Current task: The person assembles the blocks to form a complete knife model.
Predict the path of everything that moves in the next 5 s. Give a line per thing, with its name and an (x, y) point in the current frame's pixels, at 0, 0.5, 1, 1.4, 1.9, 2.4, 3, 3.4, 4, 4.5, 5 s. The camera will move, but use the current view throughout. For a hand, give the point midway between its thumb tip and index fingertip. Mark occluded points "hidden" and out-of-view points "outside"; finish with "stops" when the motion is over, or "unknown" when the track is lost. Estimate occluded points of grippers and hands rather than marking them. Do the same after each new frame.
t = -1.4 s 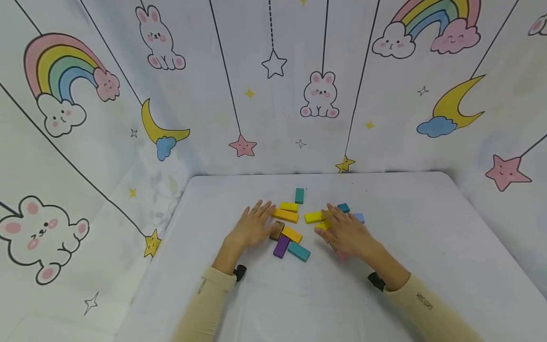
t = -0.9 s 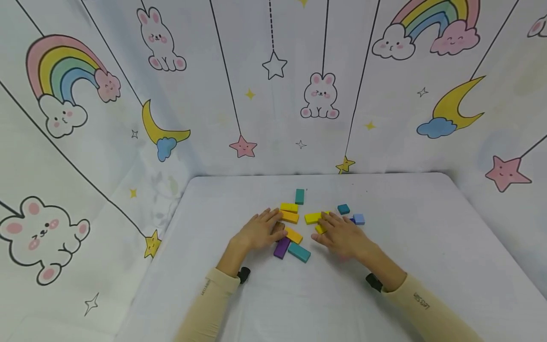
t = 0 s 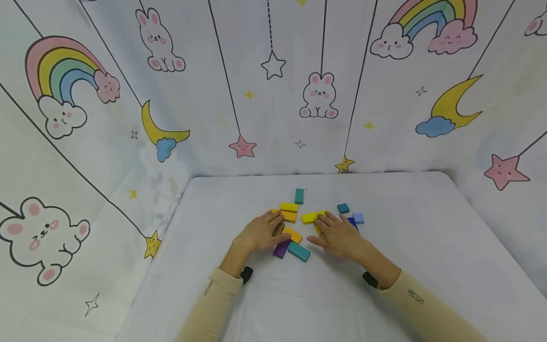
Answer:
long orange block: (282, 216) (281, 216) (279, 216) (278, 215) (277, 214) (274, 212) (271, 209) (269, 207) stops
long yellow block: (315, 218) (310, 218) (307, 217) (305, 216) (303, 215) (300, 212) (297, 209) (295, 206) (293, 205) stops
short yellow block: (289, 207) (289, 207) (289, 207) (289, 207) (289, 205) (288, 204) (287, 201) (286, 200) stops
right hand: (313, 230) (309, 231) (304, 231) (302, 230) (300, 228) (296, 226) (292, 222) (290, 221) (289, 219) (287, 217) (284, 208)

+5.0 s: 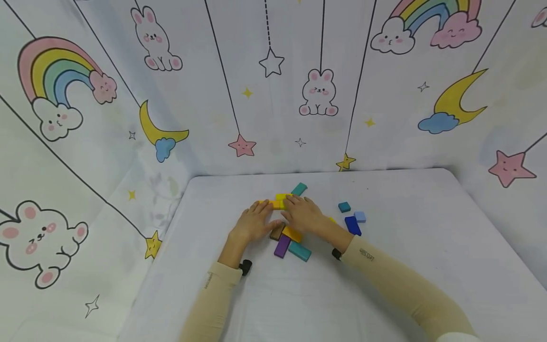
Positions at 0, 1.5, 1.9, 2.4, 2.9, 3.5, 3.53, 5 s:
short yellow block: (284, 197) (289, 197) (293, 196) (301, 195) (306, 195) (314, 197) (314, 197) (315, 204)
right hand: (284, 208) (289, 205) (293, 203) (300, 204) (306, 207) (314, 208) (314, 208) (315, 216)

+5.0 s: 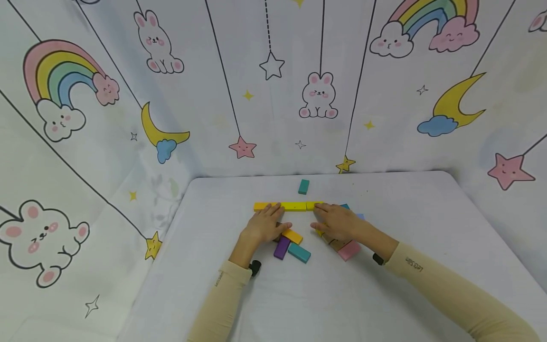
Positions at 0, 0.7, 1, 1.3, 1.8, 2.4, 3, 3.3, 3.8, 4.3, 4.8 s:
teal rectangular block: (303, 187) (303, 187) (303, 187) (303, 187) (303, 187) (303, 187) (303, 187) (303, 187) (305, 188) (310, 189) (314, 191)
right hand: (315, 218) (314, 218) (314, 218) (314, 218) (312, 212) (309, 199) unknown

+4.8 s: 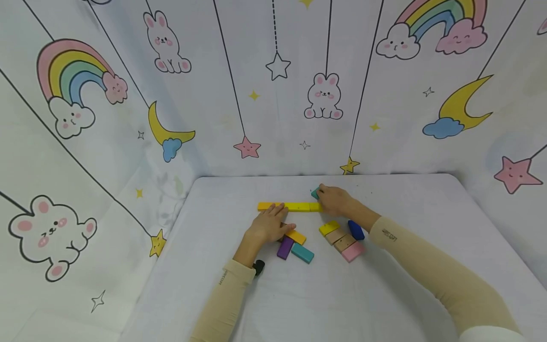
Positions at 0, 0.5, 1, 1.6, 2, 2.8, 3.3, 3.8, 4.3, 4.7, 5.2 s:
teal rectangular block: (318, 192) (323, 193) (327, 195) (332, 197) (336, 198) (339, 202) (339, 204) stops
right hand: (322, 200) (326, 200) (331, 200) (335, 204) (340, 206) (339, 211) (339, 212) (339, 214) (336, 213) stops

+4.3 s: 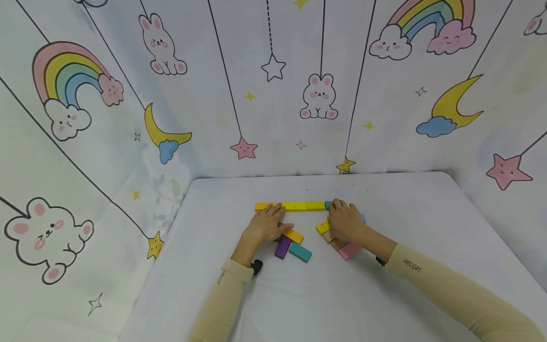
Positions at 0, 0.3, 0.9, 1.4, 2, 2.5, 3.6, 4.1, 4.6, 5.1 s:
short yellow block: (325, 227) (325, 227) (325, 227) (325, 227) (325, 227) (325, 227) (326, 224) (332, 221) (335, 220) (339, 219)
right hand: (332, 212) (330, 212) (329, 213) (327, 214) (326, 213) (325, 233) (328, 234) (333, 231) (337, 231) (339, 230)

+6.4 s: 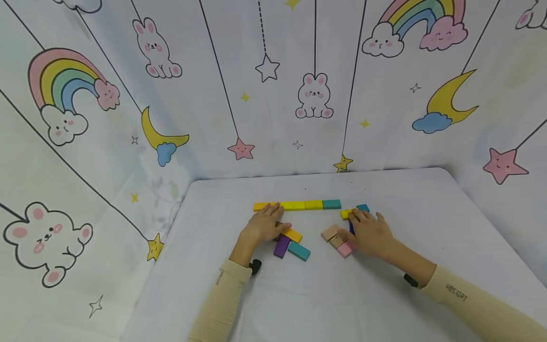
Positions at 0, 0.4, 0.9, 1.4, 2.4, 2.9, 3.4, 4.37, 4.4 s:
short yellow block: (349, 214) (350, 211) (350, 209) (349, 206) stops
right hand: (347, 224) (348, 222) (348, 218) (347, 215) (345, 211) (344, 211) (344, 211) (339, 232) (339, 233)

